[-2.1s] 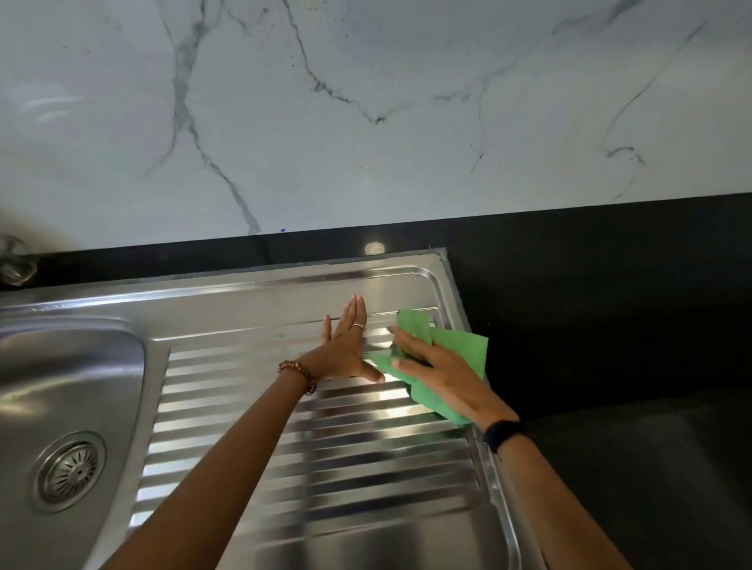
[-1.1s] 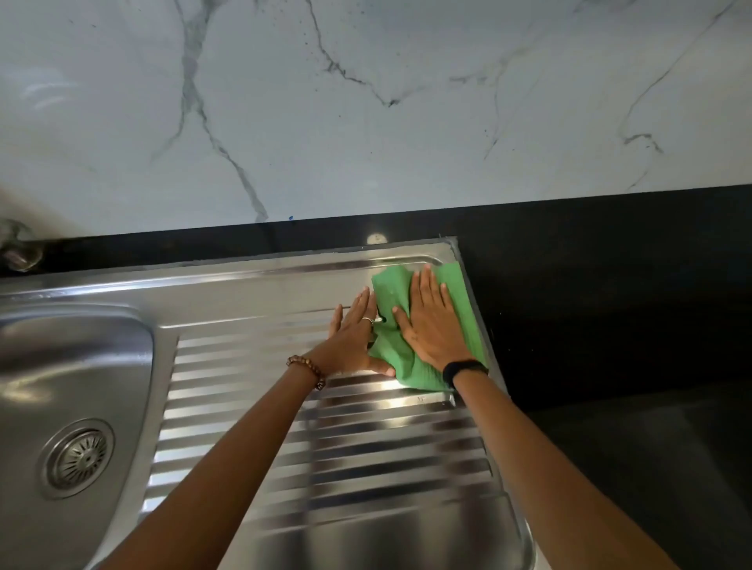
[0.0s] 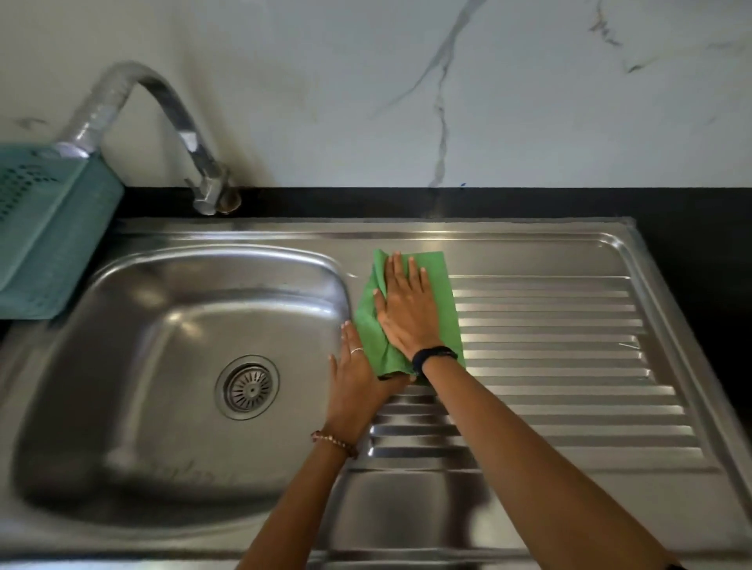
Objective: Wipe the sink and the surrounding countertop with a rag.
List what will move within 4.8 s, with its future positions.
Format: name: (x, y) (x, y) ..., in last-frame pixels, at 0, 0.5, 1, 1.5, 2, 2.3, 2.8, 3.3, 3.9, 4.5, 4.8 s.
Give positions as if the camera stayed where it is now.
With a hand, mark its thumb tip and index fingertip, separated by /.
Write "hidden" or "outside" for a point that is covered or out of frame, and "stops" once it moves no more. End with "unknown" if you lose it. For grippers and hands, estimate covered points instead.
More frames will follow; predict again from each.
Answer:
green rag: (409, 314) (406, 325) (604, 328) (626, 380) (574, 349) (420, 340) (418, 356) (626, 362) (590, 379) (384, 368) (438, 391)
left hand: (418, 368)/(361, 312) (415, 369)/(350, 327) (573, 407)/(540, 338) (561, 404)/(535, 338) (483, 419)/(409, 339) (412, 419)/(346, 362) (442, 424)/(365, 361) (593, 446)/(535, 359) (474, 436)/(414, 362) (407, 444)/(349, 384) (433, 448)/(370, 376)
right hand: (377, 289)/(389, 256) (371, 318)/(355, 289) (597, 301)/(593, 272) (617, 343)/(631, 309) (559, 312)/(574, 284) (380, 320)/(375, 287) (381, 342)/(373, 307) (618, 333)/(621, 300) (562, 338)/(574, 307) (344, 371)/(333, 339) (396, 376)/(389, 340)

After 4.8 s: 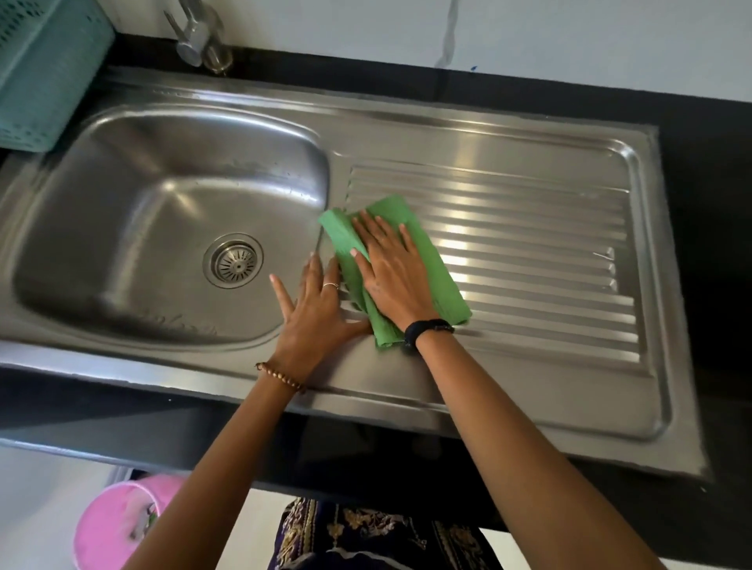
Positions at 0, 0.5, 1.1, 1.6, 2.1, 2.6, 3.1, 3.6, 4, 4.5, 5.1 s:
green rag: (396, 270) (604, 309) (517, 296) (601, 353) (573, 325) (384, 289) (492, 328) (588, 350) (437, 304) (386, 317) (602, 359)
left hand: (380, 317)/(332, 247) (477, 333)/(448, 257) (467, 330)/(448, 261) (539, 352)/(523, 274) (437, 328)/(411, 266) (349, 321)/(312, 260) (447, 340)/(440, 278) (444, 337)/(432, 283) (363, 332)/(317, 277) (378, 368)/(320, 298) (520, 424)/(511, 344)
right hand: (356, 249)/(356, 216) (600, 271)/(621, 244) (492, 261)/(497, 229) (587, 319)/(611, 286) (570, 281)/(595, 259) (340, 264)/(341, 232) (458, 293)/(460, 258) (574, 313)/(603, 285) (388, 280)/(392, 244) (340, 310)/(332, 275) (589, 330)/(610, 294)

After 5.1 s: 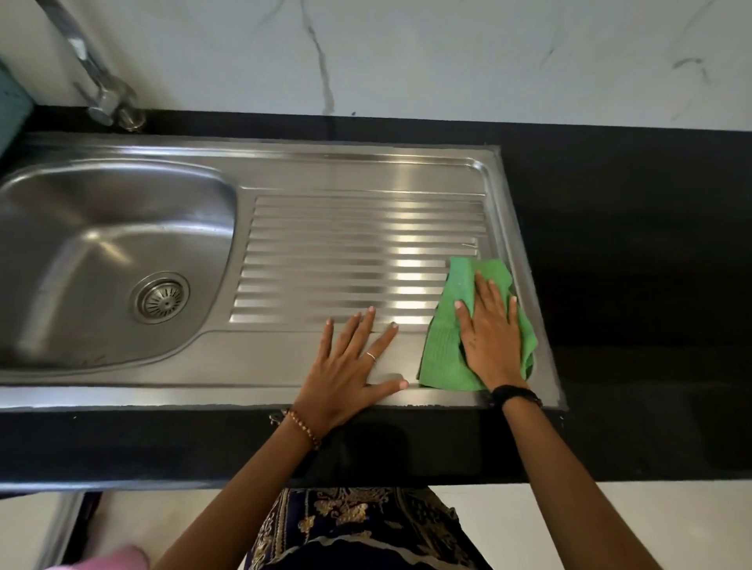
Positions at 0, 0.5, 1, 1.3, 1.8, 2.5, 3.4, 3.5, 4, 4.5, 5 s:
green rag: (476, 326) (398, 335) (261, 336) (379, 342) (489, 347) (469, 190) (482, 350) (471, 351) (341, 359) (434, 361) (217, 339)
left hand: (404, 384)/(394, 320) (276, 385)/(238, 305) (229, 392)/(184, 311) (326, 388)/(303, 311) (416, 401)/(414, 338) (418, 400)/(409, 324) (417, 412)/(398, 323) (409, 414)/(387, 324) (269, 391)/(224, 328) (182, 390)/(145, 356) (143, 388)/(138, 351)
right hand: (460, 302)/(474, 272) (362, 318)/(374, 283) (216, 340)/(210, 311) (368, 341)/(359, 301) (485, 347)/(510, 311) (457, 179)/(474, 161) (479, 365)/(512, 347) (467, 367)/(500, 358) (368, 334)/(374, 370) (414, 370)/(406, 328) (194, 357)/(185, 319)

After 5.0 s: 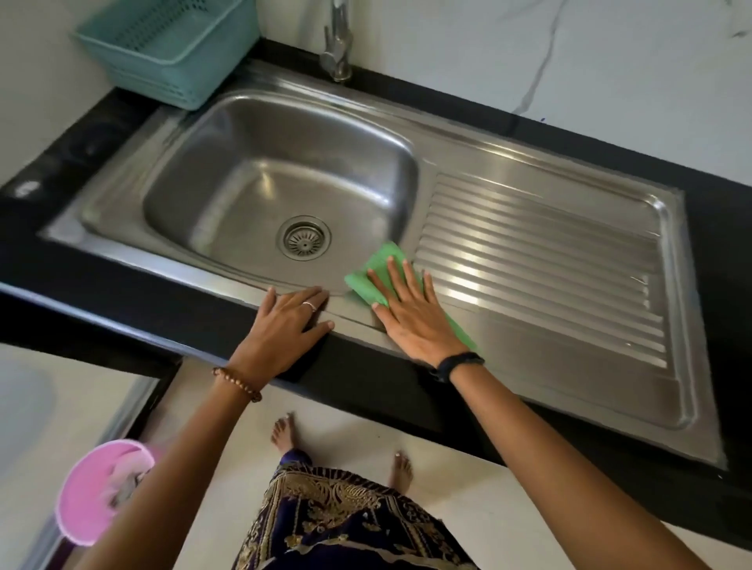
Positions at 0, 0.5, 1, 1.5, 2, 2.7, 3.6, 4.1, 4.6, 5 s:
green rag: (397, 294) (362, 311) (252, 280) (300, 288) (154, 235) (146, 204) (183, 128) (269, 110) (347, 141) (394, 178)
teal plastic basket: (174, 42) (174, 42) (174, 42) (174, 42) (174, 42) (174, 42) (160, 10) (170, 20) (164, 21) (164, 21)
left hand: (332, 316)/(327, 282) (219, 275)/(231, 258) (181, 244)/(197, 244) (179, 241)/(199, 242) (90, 203)/(118, 177) (96, 169)/(117, 149) (127, 32)/(148, 41) (142, 64)/(158, 69) (227, 198)/(241, 148) (201, 232)/(237, 204)
right hand: (376, 303)/(373, 267) (349, 335)/(327, 304) (232, 287)/(207, 255) (278, 306)/(256, 276) (132, 248)/(122, 219) (113, 207)/(117, 176) (189, 122)/(193, 95) (283, 117)/(280, 77) (356, 146)/(364, 108) (398, 183)/(415, 154)

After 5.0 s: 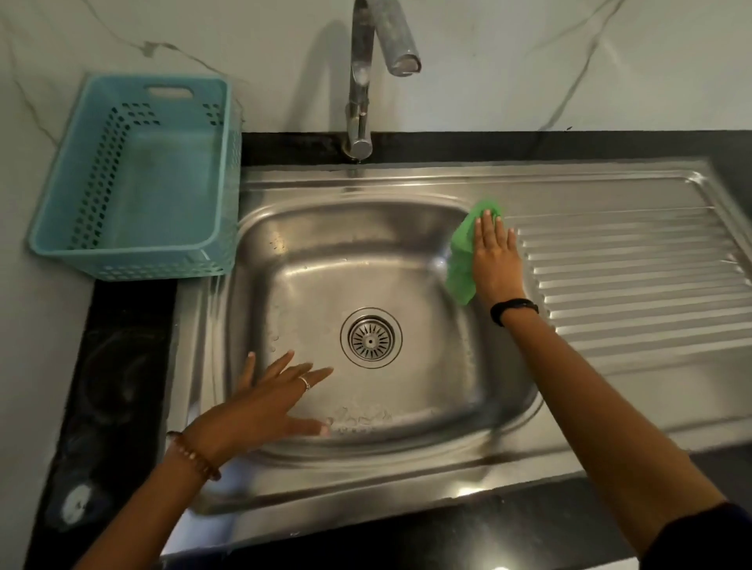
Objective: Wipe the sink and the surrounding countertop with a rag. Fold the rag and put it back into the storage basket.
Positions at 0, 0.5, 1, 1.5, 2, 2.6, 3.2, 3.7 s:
green rag: (470, 249) (510, 383) (331, 441) (251, 371) (402, 363) (348, 401) (371, 253) (358, 312)
left hand: (328, 427)/(331, 362) (284, 467)/(291, 385) (226, 443)/(232, 365) (171, 409)/(175, 372) (294, 325)/(376, 327) (322, 341)/(338, 322) (245, 266)/(260, 265) (219, 279)/(254, 283)
right hand: (480, 254)/(485, 217) (529, 393)/(542, 359) (348, 455)/(351, 458) (291, 355)/(279, 387) (444, 323)/(398, 319) (380, 339)/(345, 355) (472, 248)/(458, 221) (440, 248)/(418, 271)

